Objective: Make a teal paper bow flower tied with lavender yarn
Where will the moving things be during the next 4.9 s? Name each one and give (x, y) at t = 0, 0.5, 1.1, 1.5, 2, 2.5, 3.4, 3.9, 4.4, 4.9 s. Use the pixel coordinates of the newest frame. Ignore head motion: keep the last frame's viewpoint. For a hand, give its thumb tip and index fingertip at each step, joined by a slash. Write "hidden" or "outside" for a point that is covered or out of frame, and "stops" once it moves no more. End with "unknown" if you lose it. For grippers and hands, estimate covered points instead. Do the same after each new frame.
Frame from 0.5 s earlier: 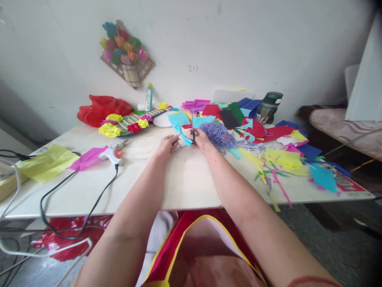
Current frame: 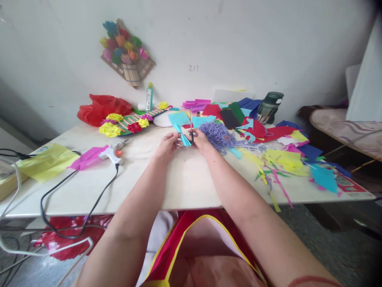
black-handled scissors: (192, 130) (189, 133) (191, 140) (191, 142) (191, 142) (189, 142) (186, 140) (186, 140) (185, 139) (192, 131)
left hand: (181, 133)/(179, 137) (176, 133)/(174, 137) (171, 133)/(173, 137) (171, 133)/(173, 137) (171, 133)/(173, 137) (171, 133)/(174, 137) (178, 136)/(178, 140) (179, 135)/(178, 140) (179, 136)/(178, 141) (173, 133)/(174, 137)
right hand: (184, 134)/(188, 131) (188, 132)/(186, 136) (191, 138)/(189, 146) (190, 139)/(190, 148) (190, 140)/(189, 148) (187, 138)/(186, 148) (183, 134)/(184, 145) (182, 133)/(183, 143) (180, 134)/(182, 142) (188, 128)/(188, 134)

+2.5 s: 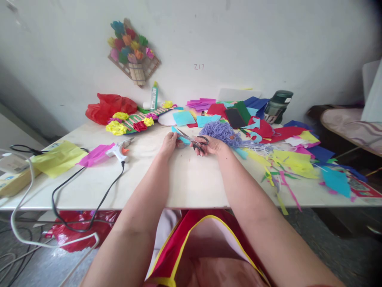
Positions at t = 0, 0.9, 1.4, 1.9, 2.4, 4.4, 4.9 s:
black-handled scissors: (193, 141) (191, 139) (191, 139) (190, 138) (197, 130) hidden (199, 124)
left hand: (176, 132)/(178, 136) (183, 135)/(183, 139) (184, 134)/(183, 139) (184, 134)/(183, 139) (178, 132)/(178, 136) (183, 134)/(183, 138) (185, 133)/(184, 136)
right hand: (191, 138)/(190, 147) (188, 133)/(188, 144) (187, 132)/(188, 142) (185, 133)/(186, 141) (193, 127)/(193, 133) unknown

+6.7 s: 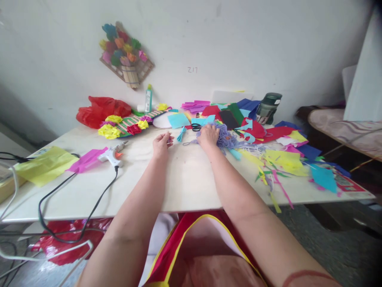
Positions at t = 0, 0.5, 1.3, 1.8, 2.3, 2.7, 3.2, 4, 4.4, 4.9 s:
pleated teal paper bow: (180, 136) (181, 133) (180, 135) (182, 134) (179, 131) (187, 137) (183, 138) (183, 136) (182, 141) (182, 143)
short lavender yarn strand: (174, 139) (177, 139) (183, 134) (191, 131) (187, 133) (185, 136) (183, 140) (183, 141) stops
left hand: (170, 131)/(170, 135) (178, 133)/(177, 133) (179, 133)/(179, 133) (183, 142)/(181, 142) (176, 137)/(178, 138) (179, 138)/(181, 140) (184, 141)/(182, 138) (186, 141)/(182, 140) (186, 142)/(182, 143) (186, 143)/(184, 145)
right hand: (201, 135)/(200, 132) (178, 139)/(178, 139) (191, 126)/(191, 130) (209, 118)/(204, 121) (197, 130)/(194, 131) (189, 130)/(190, 132) (182, 136)/(180, 136) (182, 137)/(183, 137) (182, 137)/(183, 138) (183, 133)/(184, 136)

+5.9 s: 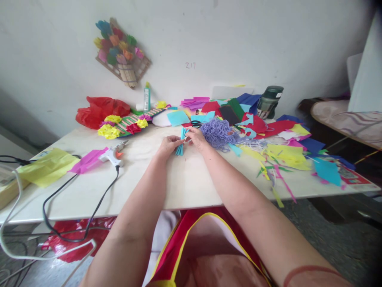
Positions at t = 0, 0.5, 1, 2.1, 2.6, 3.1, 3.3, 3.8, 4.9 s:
pleated teal paper bow: (182, 141) (182, 140) (182, 135) (179, 133) (182, 135) (182, 134) (183, 134) (180, 133) (180, 131)
left hand: (187, 140)/(183, 142) (184, 142)/(184, 140) (181, 140)/(183, 138) (178, 139)/(178, 140) (181, 139)/(180, 140) (179, 140)/(180, 140) (177, 140)/(179, 140) (179, 138)/(180, 138) (176, 139)/(178, 139)
right hand: (186, 134)/(183, 132) (187, 134)/(189, 132) (186, 135)/(185, 136) (180, 139)/(180, 139) (183, 138)/(183, 137) (182, 139)/(182, 139) (180, 141)/(181, 139) (182, 136)/(182, 137) (178, 138)/(178, 140)

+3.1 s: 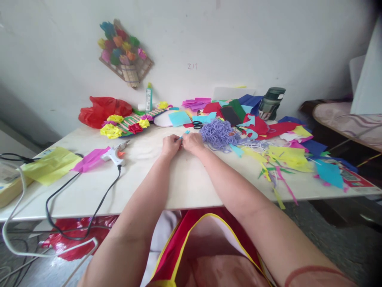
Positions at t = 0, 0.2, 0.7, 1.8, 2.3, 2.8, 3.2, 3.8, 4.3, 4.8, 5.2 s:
pleated teal paper bow: (184, 134) (184, 134) (182, 133) (181, 132) (177, 132) (176, 132) (176, 134) (179, 134) (181, 135) (179, 132) (178, 134)
right hand: (184, 140)/(184, 139) (182, 141)/(183, 140) (184, 137)/(184, 138) (179, 139)/(180, 140) (179, 135)/(179, 142) (176, 143)/(177, 139) (179, 139)/(178, 137) (182, 136)/(183, 138) (181, 137)/(181, 137) (179, 141)/(176, 136) (179, 144)/(176, 136)

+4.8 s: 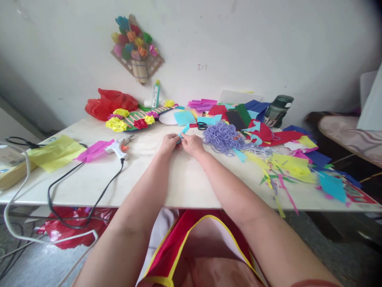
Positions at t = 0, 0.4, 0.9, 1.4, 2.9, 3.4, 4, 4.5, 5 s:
left hand: (182, 138)/(181, 140) (183, 134)/(182, 138) (184, 135)/(183, 137) (185, 136)/(186, 139) (188, 136)/(184, 141) (186, 136)/(187, 132) (188, 141)/(190, 135) (187, 143)/(191, 135) (188, 137)/(187, 137)
right hand: (183, 140)/(181, 135) (183, 143)/(180, 135) (187, 132)/(185, 132) (185, 129)/(188, 136) (187, 130)/(192, 137) unknown

